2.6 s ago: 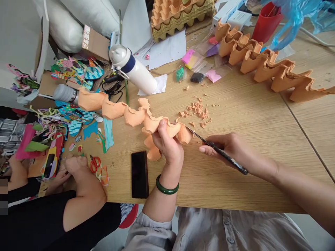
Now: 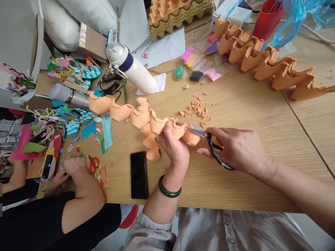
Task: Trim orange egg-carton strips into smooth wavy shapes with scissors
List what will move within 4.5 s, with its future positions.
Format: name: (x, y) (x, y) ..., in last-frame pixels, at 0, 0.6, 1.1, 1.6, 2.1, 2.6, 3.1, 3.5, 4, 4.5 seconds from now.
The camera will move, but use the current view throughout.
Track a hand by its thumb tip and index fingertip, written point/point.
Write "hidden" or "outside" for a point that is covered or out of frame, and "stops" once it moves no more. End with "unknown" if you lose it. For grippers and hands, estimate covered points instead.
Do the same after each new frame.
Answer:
orange egg-carton strip: (148, 119) (150, 121) (153, 119) (157, 114) (159, 115) (162, 115) (167, 107) (170, 108) (171, 102) (176, 102)
black-handled scissors: (210, 139) (210, 140) (212, 141) (212, 139) (211, 140) (210, 143) (219, 133) (225, 134) (228, 143) (228, 147)
left hand: (167, 120)/(172, 122) (170, 121)/(174, 123) (169, 119)/(174, 122) (173, 118)/(177, 119) (175, 119)/(178, 120) (176, 119)/(179, 121) (179, 117)/(179, 118) (185, 116)/(180, 116) (184, 120)/(176, 114) (185, 121)/(182, 112)
right hand: (198, 147)/(209, 136) (199, 144)/(212, 141) (202, 141)/(214, 140) (202, 143)/(209, 133) (199, 147)/(208, 138) (200, 148)/(211, 144) (203, 140)/(216, 135) (206, 142)/(217, 143) (212, 154)/(223, 156) (209, 154)/(220, 158)

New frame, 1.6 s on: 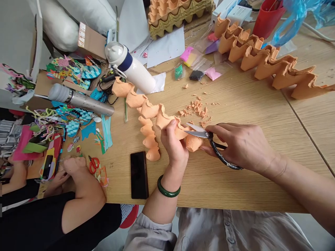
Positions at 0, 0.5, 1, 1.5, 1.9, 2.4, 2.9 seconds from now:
orange egg-carton strip: (157, 114) (158, 114) (161, 115) (167, 107) (170, 108) (170, 102) (175, 101)
black-handled scissors: (212, 139) (211, 140) (210, 143) (219, 133) (224, 133) (228, 143) (227, 147)
left hand: (173, 118)/(176, 119) (174, 119)/(177, 120) (175, 119)/(178, 120) (178, 117)/(178, 118) (185, 116)/(180, 116) (183, 120)/(176, 113) (184, 121)/(181, 112)
right hand: (202, 142)/(208, 132) (199, 146)/(208, 137) (200, 148)/(211, 144) (203, 139)/(216, 134) (206, 142)/(217, 143) (211, 154)/(223, 156) (209, 154)/(220, 157)

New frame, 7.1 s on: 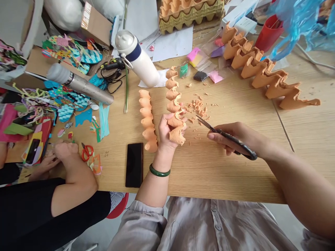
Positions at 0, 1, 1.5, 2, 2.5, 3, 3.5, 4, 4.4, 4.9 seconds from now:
black-handled scissors: (221, 132) (213, 141) (214, 137) (218, 130) (219, 131) (219, 125) (210, 132) (209, 136) (208, 134) (210, 131)
left hand: (173, 111)/(180, 101) (178, 114)/(182, 105) (184, 115)/(186, 109) (182, 113)/(182, 108) (178, 109)/(184, 108) (181, 111)/(184, 107) (183, 115)/(184, 107) (183, 117)/(182, 110) (179, 114)/(180, 109) (183, 116)/(179, 105)
right hand: (206, 138)/(211, 143) (205, 129)/(199, 148) (198, 138)/(215, 145) (208, 121)/(208, 136) (205, 130)/(215, 140) (206, 130)/(208, 128) (214, 134)/(208, 125) (213, 136)/(208, 134) (212, 136)/(208, 134) (201, 137)/(210, 122)

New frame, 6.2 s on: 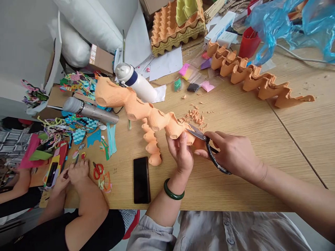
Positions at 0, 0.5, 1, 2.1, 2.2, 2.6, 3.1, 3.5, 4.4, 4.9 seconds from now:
orange egg-carton strip: (161, 121) (164, 121) (163, 120) (171, 118) (171, 118) (174, 113) (177, 113) (180, 115) (183, 116) (188, 121)
black-handled scissors: (208, 142) (209, 145) (211, 137) (208, 147) (208, 147) (218, 143) (217, 145) (217, 146) (211, 140) (225, 145)
left hand: (183, 132)/(176, 123) (185, 134)/(177, 125) (179, 128)/(174, 119) (182, 129)/(181, 121) (182, 129)/(181, 120) (181, 130)/(182, 123) (184, 129)/(183, 122) (185, 130)/(185, 124) (179, 129)/(188, 126) (186, 137)/(192, 131)
right hand: (197, 148)/(207, 138) (201, 145)/(212, 146) (199, 142)/(208, 135) (195, 149)/(210, 149) (195, 148)/(210, 149) (202, 148)/(216, 154) (202, 150)/(207, 151) (201, 149)/(212, 155) (204, 146)/(204, 137) (213, 156)/(217, 154)

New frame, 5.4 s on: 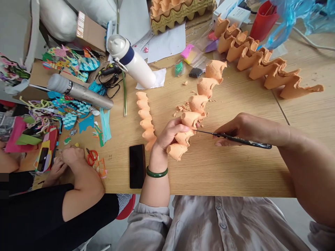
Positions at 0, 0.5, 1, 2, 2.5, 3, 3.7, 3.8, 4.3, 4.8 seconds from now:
orange egg-carton strip: (195, 110) (201, 114) (190, 103) (176, 97) (177, 98) (181, 100) (181, 102) (181, 102) (186, 108) (189, 111)
black-handled scissors: (227, 137) (230, 141) (217, 131) (224, 130) (216, 131) (218, 131) (219, 125) (219, 127) (210, 126) (210, 126)
left hand: (190, 128)/(196, 125) (189, 133)/(199, 127) (180, 121)/(193, 107) (182, 115)/(184, 101) (186, 116)/(188, 103) (190, 116)/(195, 110) (188, 117)/(193, 109) (186, 116)/(192, 109) (191, 118)/(200, 106) (195, 119)/(205, 108)
right hand: (216, 143)/(226, 147) (218, 149)/(230, 150) (210, 135)/(210, 130) (212, 111)/(210, 138) (207, 115)/(203, 139) (206, 115)/(203, 139) (204, 122)/(214, 134) (201, 129)/(214, 136) (210, 128)/(206, 120) (209, 128)/(207, 121)

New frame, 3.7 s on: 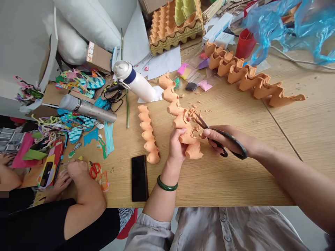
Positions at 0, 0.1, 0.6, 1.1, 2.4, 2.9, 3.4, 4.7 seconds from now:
orange egg-carton strip: (178, 114) (178, 115) (183, 119) (186, 122) (164, 116) (169, 117) (165, 115) (169, 118)
black-handled scissors: (214, 135) (214, 136) (207, 135) (207, 135) (209, 137) (211, 133) (207, 133) (203, 141)
left hand: (185, 128)/(189, 121) (183, 127)/(188, 120) (188, 129)/(195, 117) (191, 129)/(200, 118) (174, 125)/(174, 117) (173, 123)/(178, 122) (169, 123)/(174, 125) (172, 123)/(180, 119)
right hand: (199, 133)/(210, 143) (197, 139)/(211, 145) (207, 137)/(203, 130) (206, 137)/(204, 130) (206, 142)/(202, 132) (202, 138)/(203, 129) (203, 138)/(198, 128) (202, 141)/(201, 142)

